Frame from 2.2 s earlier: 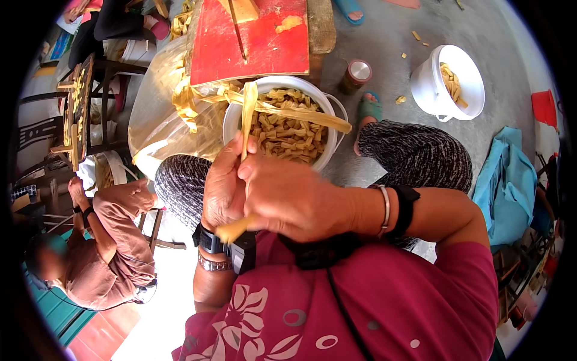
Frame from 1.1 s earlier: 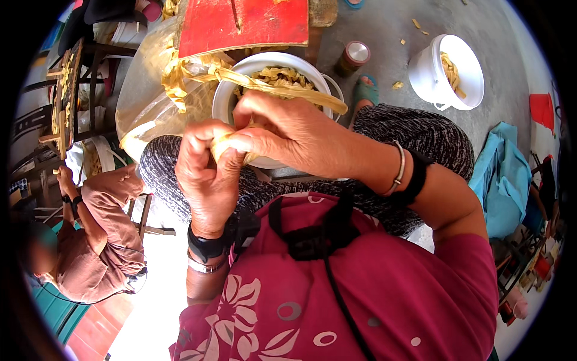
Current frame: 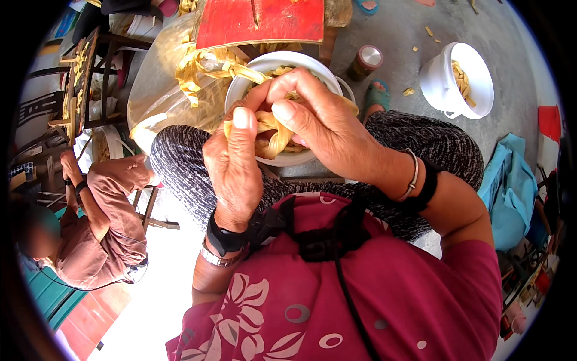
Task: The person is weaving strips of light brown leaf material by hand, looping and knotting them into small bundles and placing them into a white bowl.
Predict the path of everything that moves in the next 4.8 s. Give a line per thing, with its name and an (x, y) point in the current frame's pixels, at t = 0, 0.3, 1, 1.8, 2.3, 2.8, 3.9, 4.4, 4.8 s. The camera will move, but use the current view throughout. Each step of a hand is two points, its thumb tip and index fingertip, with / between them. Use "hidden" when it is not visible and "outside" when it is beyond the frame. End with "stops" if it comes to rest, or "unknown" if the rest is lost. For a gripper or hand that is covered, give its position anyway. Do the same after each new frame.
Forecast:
short light brown leaf strip: (269, 129) (249, 130) (249, 146) (256, 170) (292, 187) (273, 199) (267, 169) (247, 163) (251, 161)
left hand: (236, 106)/(267, 93) (195, 112)/(258, 98) (212, 135)/(256, 130) (214, 171)/(227, 159) (237, 240)/(273, 195) (257, 181)/(295, 190) (258, 188)/(281, 178) (241, 161)/(249, 165) (244, 143)/(255, 139)
right hand: (279, 105)/(280, 103) (279, 125)/(279, 117) (285, 152)/(299, 141) (301, 172)/(320, 164) (348, 148)/(356, 138) (315, 179)/(298, 173) (271, 160)/(256, 142) (259, 160)/(269, 157) (263, 173)/(275, 171)

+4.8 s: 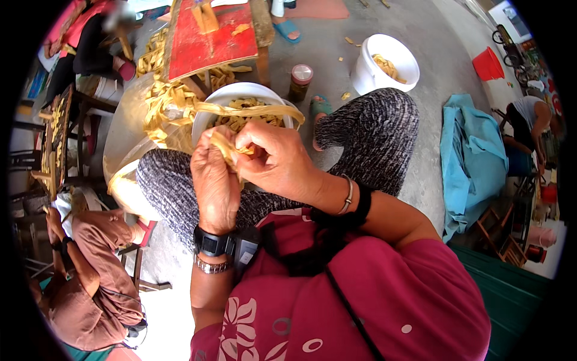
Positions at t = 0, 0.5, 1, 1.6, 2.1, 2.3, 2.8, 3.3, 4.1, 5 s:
short light brown leaf strip: (225, 147) (234, 142) (230, 149) (237, 142) (246, 147) (249, 154) (251, 140) (232, 151) (257, 153) (259, 158)
left hand: (217, 135)/(226, 132) (237, 140)/(237, 140) (231, 144)/(233, 143) (243, 149)/(244, 140) (249, 156)/(249, 148) (251, 157)/(247, 149) (257, 148)/(244, 137) (231, 148)/(221, 142) (250, 163)/(249, 150) (244, 157)/(257, 149)
right hand: (237, 154)/(246, 147) (251, 150)/(253, 141) (243, 155)/(237, 147) (253, 156)/(246, 147) (255, 154)/(254, 141) (259, 161)/(258, 152) (251, 138)/(259, 134) (248, 154)/(243, 142) (259, 134)/(258, 140) (259, 134)/(269, 158)

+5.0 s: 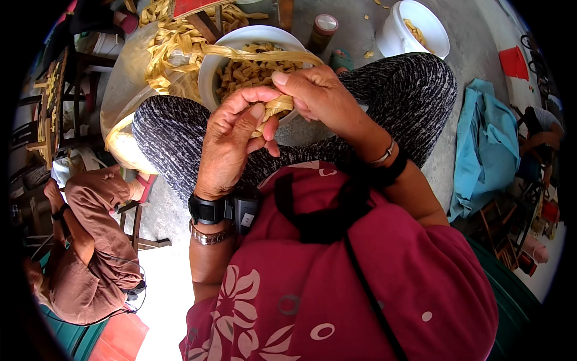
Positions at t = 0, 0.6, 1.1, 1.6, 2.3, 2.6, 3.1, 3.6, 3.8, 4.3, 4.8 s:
short light brown leaf strip: (278, 106) (277, 92) (293, 81) (288, 97) (277, 67) (238, 3) outside hidden hidden hidden hidden
long light brown leaf strip: (263, 56) (263, 56) (263, 56) (263, 56) (263, 56) (263, 56) (263, 56) (263, 56) (263, 52) (255, 36) (242, 69)
left hand: (260, 104)/(276, 95) (266, 106)/(252, 70) (275, 105)/(264, 71) (274, 108)/(269, 80) (255, 75)/(254, 71) (217, 17)/(216, 11) outside (206, 17)/(205, 17) (223, 48)/(224, 49) (274, 90)/(277, 95) (235, 56)/(253, 59)
right hand: (280, 78)/(289, 107) (287, 65)/(280, 92) (271, 96)/(270, 104) (290, 79)/(291, 81) (282, 51)/(287, 54) outside outside (259, 17)/(281, 19) (299, 56)/(300, 53) (285, 62)/(286, 64) (279, 51)/(274, 68)

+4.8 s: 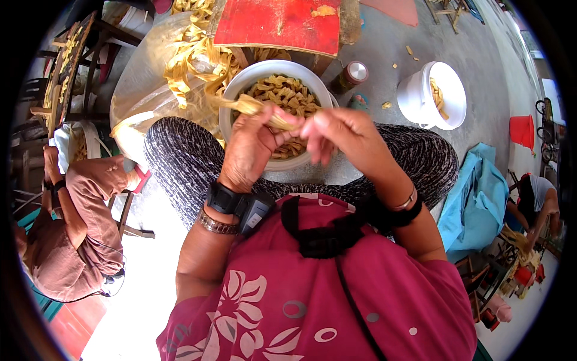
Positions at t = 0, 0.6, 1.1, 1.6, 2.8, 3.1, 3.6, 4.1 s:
long light brown leaf strip: (270, 117) (314, 149) (289, 154) (307, 165) (234, 126) (239, 113) (264, 88) (272, 102)
left hand: (268, 106)/(285, 114) (272, 124)/(284, 140) (263, 117)/(294, 119) (302, 138)/(301, 151) (231, 86)/(231, 73) (230, 85)/(249, 64) (270, 85)/(270, 50) (229, 55)/(293, 73)
right hand: (315, 123)/(303, 132) (367, 95)/(339, 92) (347, 105)/(330, 118) (328, 122)/(314, 114) (250, 98)/(241, 82) (263, 83)/(255, 76) (277, 60)/(276, 68) (287, 72)/(276, 67)

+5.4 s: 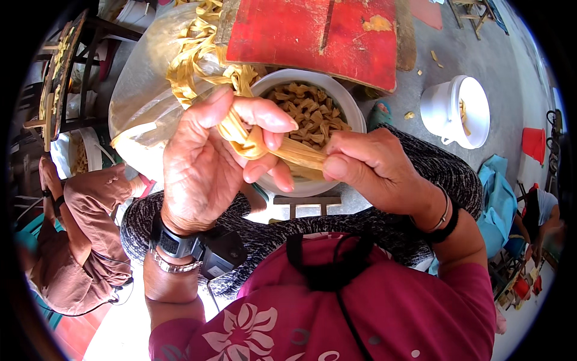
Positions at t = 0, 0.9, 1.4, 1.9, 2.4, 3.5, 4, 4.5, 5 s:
long light brown leaf strip: (279, 147) (296, 125) (321, 125) (313, 122) (304, 130) (338, 143) (358, 145) (374, 153) (384, 162)
left hand: (203, 83)/(286, 116) (276, 101)/(276, 97) (305, 97)/(294, 94) (302, 114)/(295, 86) (325, 150)/(303, 108) (336, 157)/(345, 116) (334, 156)/(346, 109) (340, 169)/(346, 107) (331, 183)/(345, 125)
right hand: (324, 163)/(340, 170) (347, 153)/(360, 158) (359, 146)/(367, 155) (359, 155)/(370, 157) (351, 156)/(366, 146) (339, 169)/(341, 148) (336, 163)/(341, 139) (348, 172)/(350, 156) (360, 177)/(367, 164)

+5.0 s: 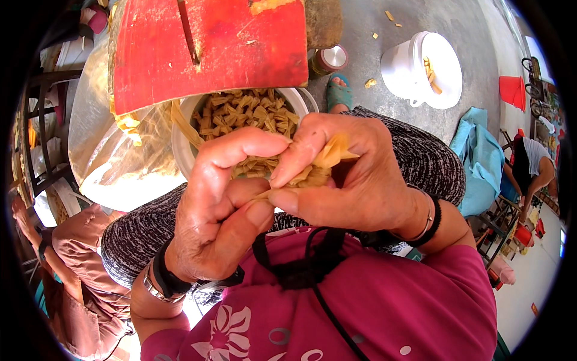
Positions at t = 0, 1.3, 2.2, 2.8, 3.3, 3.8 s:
long light brown leaf strip: (314, 171) (284, 168) (261, 162) (220, 173) (217, 116) (189, 11)
left hand: (257, 207)/(261, 135) (264, 180)/(275, 191) (290, 188)/(279, 162) (255, 177)/(247, 171) (176, 113)/(178, 104) (159, 12)/(161, 10)
right hand: (282, 200)/(285, 184) (288, 137)/(299, 166) (293, 169)/(261, 139) (268, 190)/(286, 184) (308, 121)/(328, 129) outside/(286, 11)

